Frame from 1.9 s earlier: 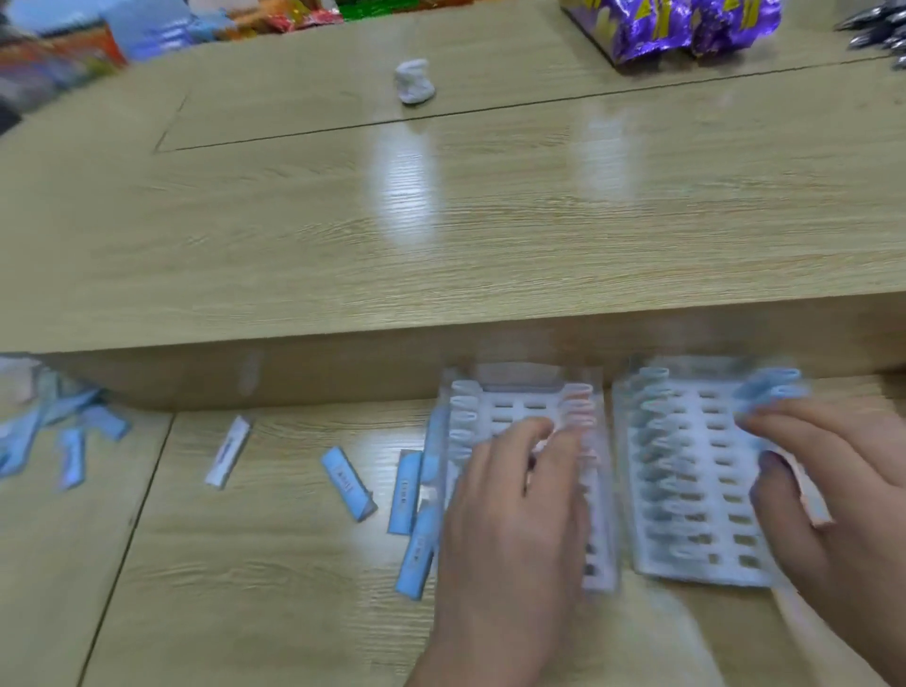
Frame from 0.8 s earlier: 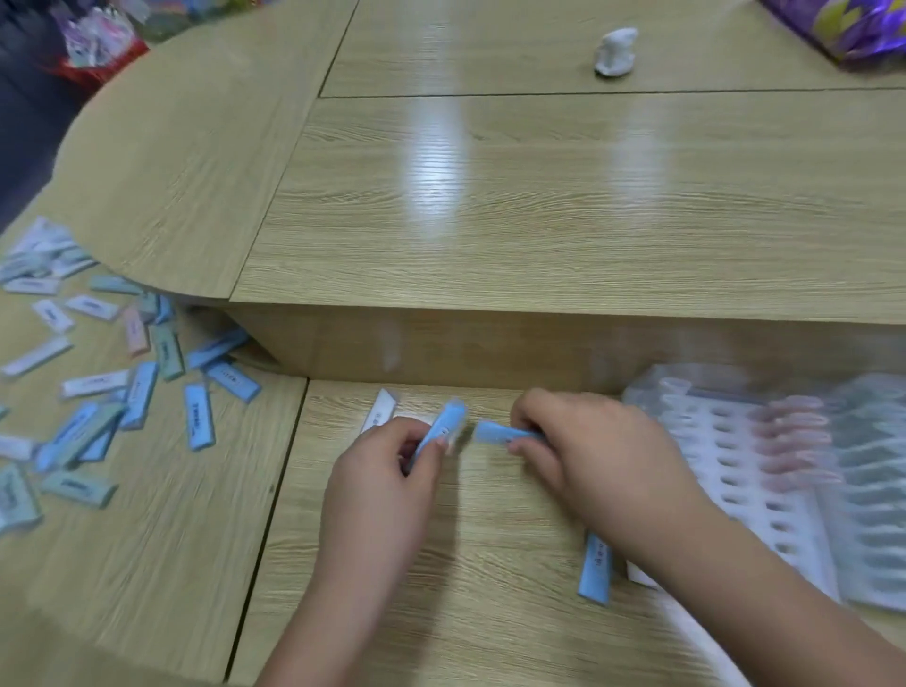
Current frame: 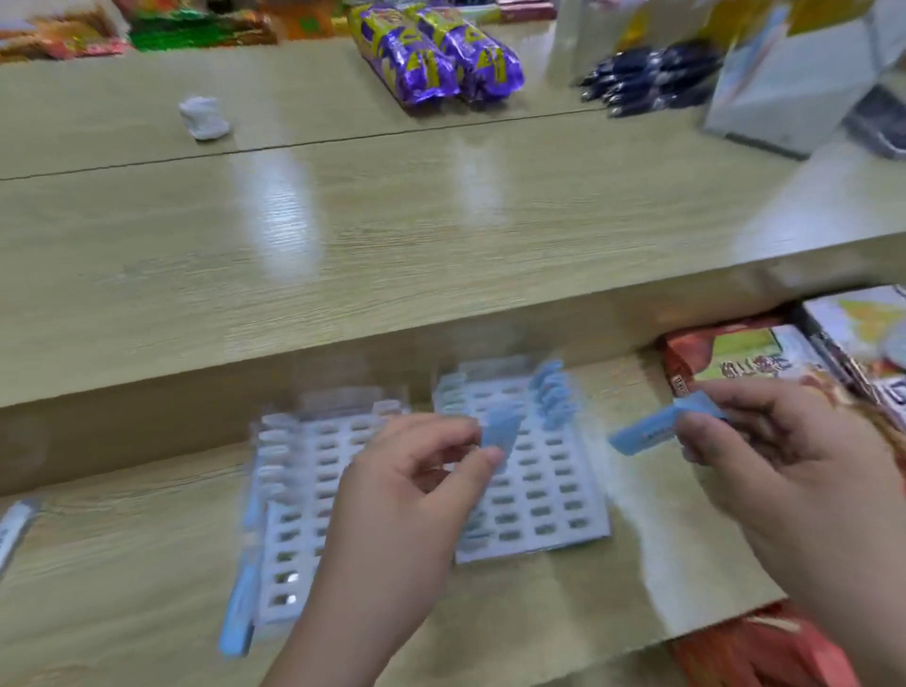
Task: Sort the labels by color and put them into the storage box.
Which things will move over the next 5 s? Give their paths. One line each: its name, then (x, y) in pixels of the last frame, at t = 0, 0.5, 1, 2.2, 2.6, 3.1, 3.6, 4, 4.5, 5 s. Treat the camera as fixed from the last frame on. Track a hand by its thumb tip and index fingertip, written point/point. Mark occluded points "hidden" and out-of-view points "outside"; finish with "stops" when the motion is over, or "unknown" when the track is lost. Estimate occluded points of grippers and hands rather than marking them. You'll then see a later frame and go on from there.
blue label: (498, 432) (540, 423) (549, 425) (569, 446) (569, 446) hidden hidden hidden hidden hidden
blue label: (665, 424) (582, 424) (580, 420) (566, 428) (566, 428) hidden hidden hidden hidden hidden
blue label: (253, 500) (253, 500) (253, 500) (253, 500) (253, 500) (152, 514) (75, 582) (86, 585) (353, 464) (599, 431)
blue label: (239, 606) (239, 606) (239, 606) (239, 606) (239, 606) (211, 567) (195, 588) (168, 607) (495, 507) (712, 409)
white slotted storage tray: (323, 507) (323, 507) (323, 507) (323, 507) (323, 507) (364, 518) (383, 513) (339, 525) (354, 519) (354, 519)
left hand: (495, 454)/(497, 450) (545, 441)/(554, 426) (557, 436)/(559, 421) (390, 501)/(413, 470) (184, 586)/(221, 510) (129, 573)/(155, 524) (90, 594)/(98, 545) (119, 577)/(123, 574) (366, 481)/(386, 466) (582, 434)/(580, 439)
right hand: (704, 409)/(703, 377) (597, 435)/(589, 416) (581, 435)/(575, 391) (612, 452)/(595, 427) (237, 625)/(211, 585) outside/(192, 625) (215, 633)/(204, 618) (163, 629)/(156, 592) (474, 507)/(486, 507) (700, 403)/(702, 382)

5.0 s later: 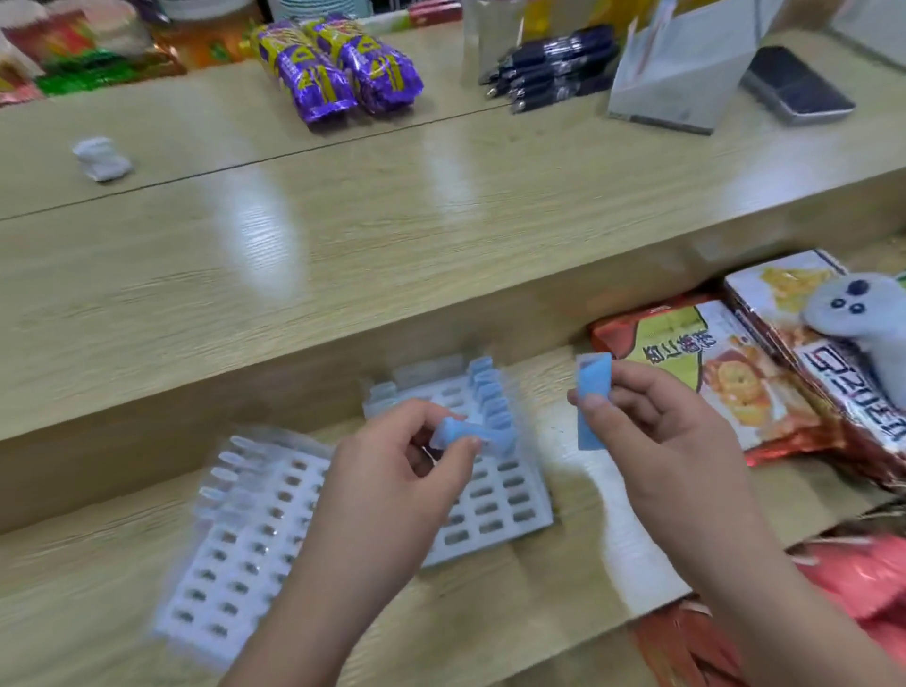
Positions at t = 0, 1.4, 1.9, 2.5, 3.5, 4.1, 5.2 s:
blue label: (474, 436) (514, 452) (504, 458) stops
blue label: (593, 401) (524, 475) (511, 475) stops
white label: outside outside outside outside (3, 541) (255, 490) (282, 544)
white slotted storage tray: (252, 545) (252, 545) (252, 545) (252, 545) (252, 545) (295, 548) (310, 531)
left hand: (473, 439)/(469, 444) (497, 440)/(493, 448) (178, 531)/(189, 499) outside outside (246, 604)/(218, 562) (251, 605)/(224, 563)
right hand: (587, 395)/(584, 374) (523, 499)/(524, 476) (327, 581)/(350, 518) outside outside (230, 498)/(229, 501) (262, 567)/(272, 556)

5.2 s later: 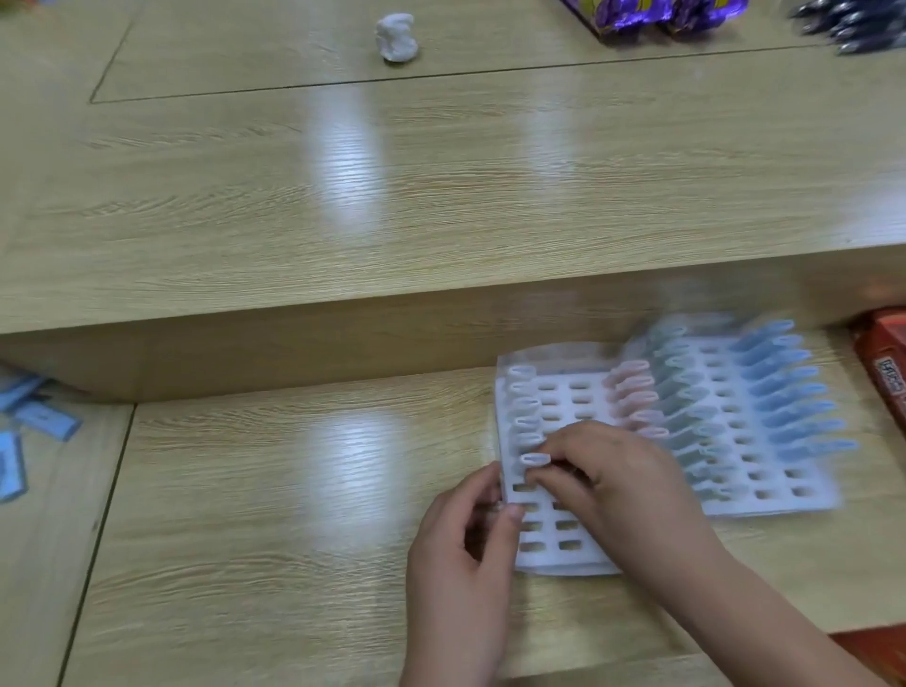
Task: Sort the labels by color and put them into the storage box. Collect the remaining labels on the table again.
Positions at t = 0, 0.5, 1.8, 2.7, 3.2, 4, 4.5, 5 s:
white slotted storage tray: (578, 456) (583, 424) stops
left hand: (516, 511)/(510, 466) outside/(347, 659) unknown
right hand: (528, 478)/(540, 471) (573, 619)/(578, 582) unknown

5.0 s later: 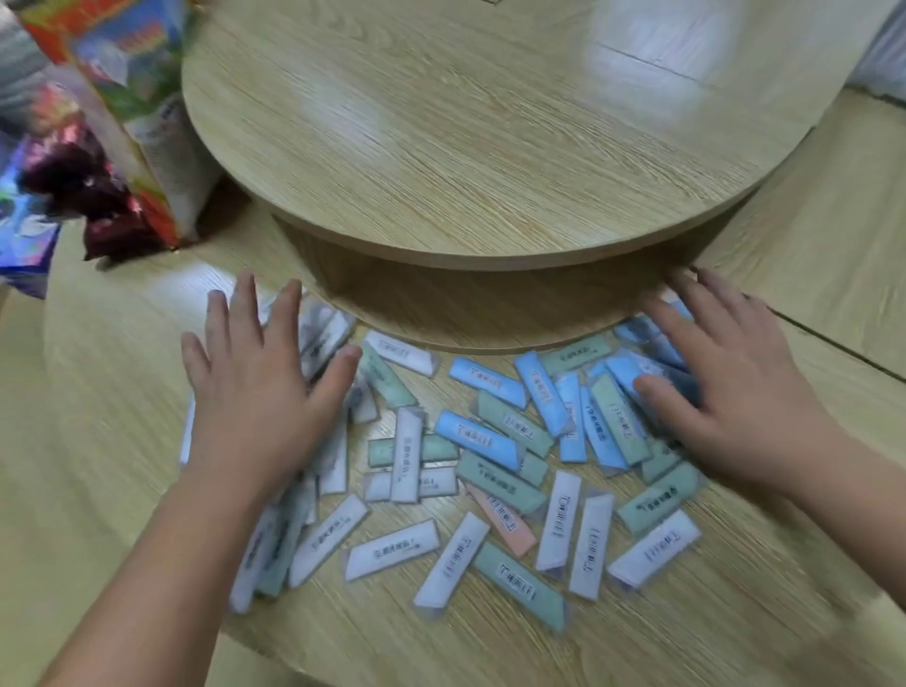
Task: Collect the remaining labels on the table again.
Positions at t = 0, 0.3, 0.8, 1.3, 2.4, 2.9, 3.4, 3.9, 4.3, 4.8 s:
bunch of mostly blue and green labels: (609, 404) (583, 407) (535, 424) (513, 425) (545, 409) (528, 406) (549, 378) (470, 373) (468, 394) (482, 419)
left hand: (350, 346)/(295, 291) (363, 371)/(323, 313) (382, 381)/(326, 320) (451, 587)/(321, 465) (523, 461)/(436, 402) (534, 436)/(476, 387) (499, 425)/(442, 356) (531, 381)/(502, 312) (502, 387)/(495, 321) (504, 375)/(501, 373)
right hand: (636, 378)/(639, 312) (600, 415)/(607, 342) (506, 433)/(566, 337) (467, 445)/(543, 340) (514, 440)/(556, 356) (509, 428)/(540, 381) (538, 400)/(538, 351) (453, 411)/(446, 323) (482, 450)/(449, 343) (649, 457)/(578, 394)

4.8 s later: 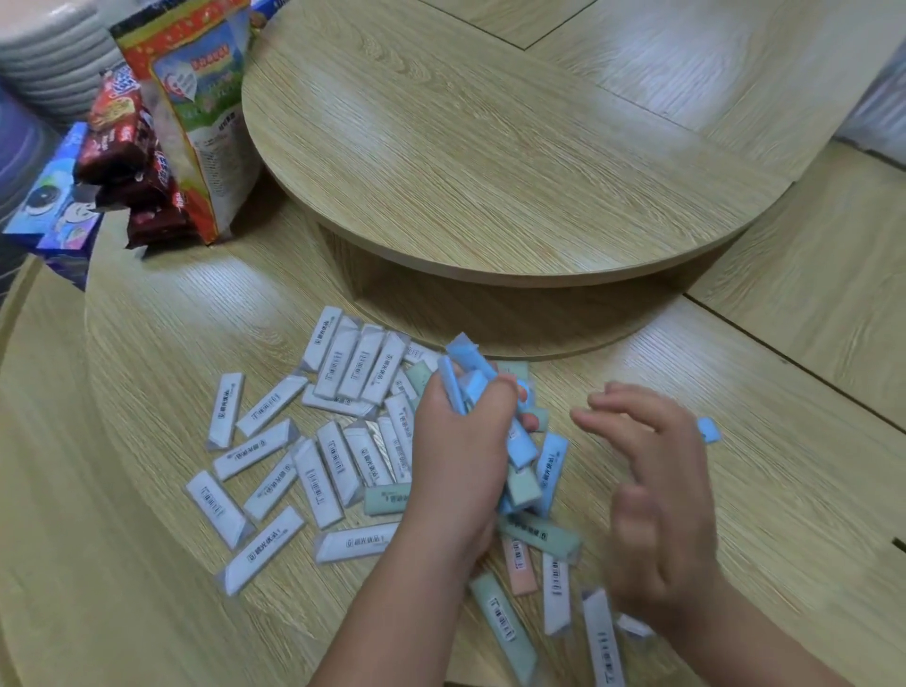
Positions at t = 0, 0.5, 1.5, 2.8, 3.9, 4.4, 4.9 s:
bunch of mostly blue and green labels: (490, 418) (514, 425) (487, 449) (507, 461) (277, 535) (247, 541) (220, 537)
bunch of white labels: hidden hidden hidden hidden (400, 437) (351, 456) (351, 448)
left hand: (512, 380)/(509, 378) (547, 414)/(530, 410) (519, 428)/(508, 419) (552, 408)/(541, 391) (302, 478)/(286, 436) (268, 482)/(245, 458) (226, 490)/(219, 453)
right hand: (636, 454)/(578, 399) (556, 458)/(510, 374) (606, 514)/(602, 445) (562, 391)/(538, 328) (407, 520)/(494, 415) (309, 493)/(383, 355) (312, 481)/(386, 352)

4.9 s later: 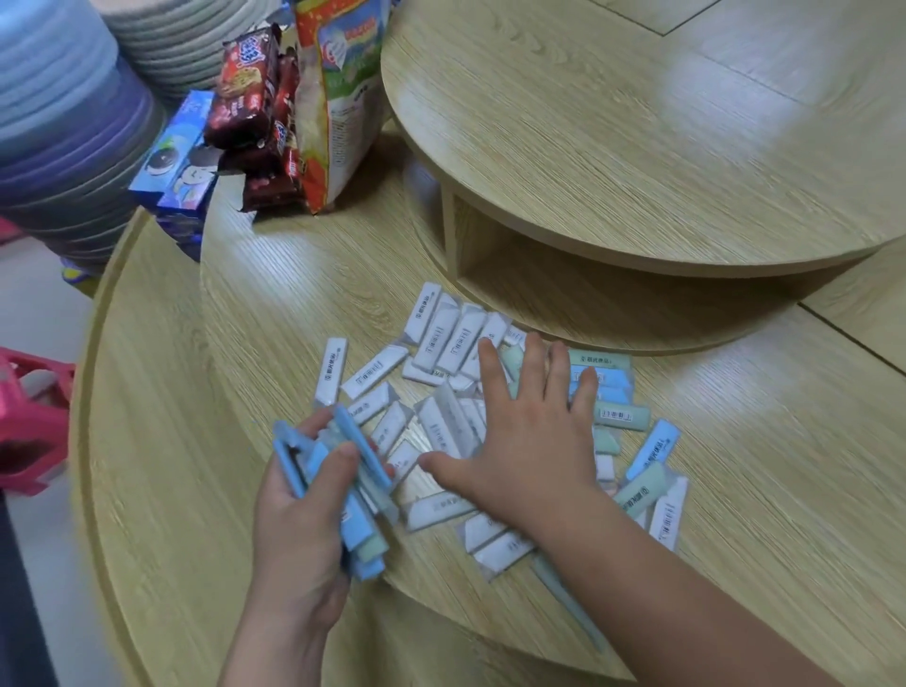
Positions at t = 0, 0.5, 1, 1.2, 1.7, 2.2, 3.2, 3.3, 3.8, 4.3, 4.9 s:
bunch of mostly blue and green labels: (340, 489) (418, 465) (443, 448) (443, 449) (458, 466) (511, 487) hidden hidden outside outside outside
bunch of white labels: (453, 421) (476, 395) (464, 371) (463, 369) (482, 376) (550, 400) hidden hidden outside outside outside
left hand: (350, 444)/(338, 410) (436, 414)/(421, 388) (460, 393)/(459, 379) (460, 398)/(461, 376) (481, 418)/(475, 383) (545, 436)/(538, 394) unknown
right hand: (420, 448)/(493, 331) (465, 416)/(497, 339) (461, 400)/(468, 341) (455, 395)/(459, 338) (471, 412)/(466, 341) (519, 432)/(519, 343) unknown

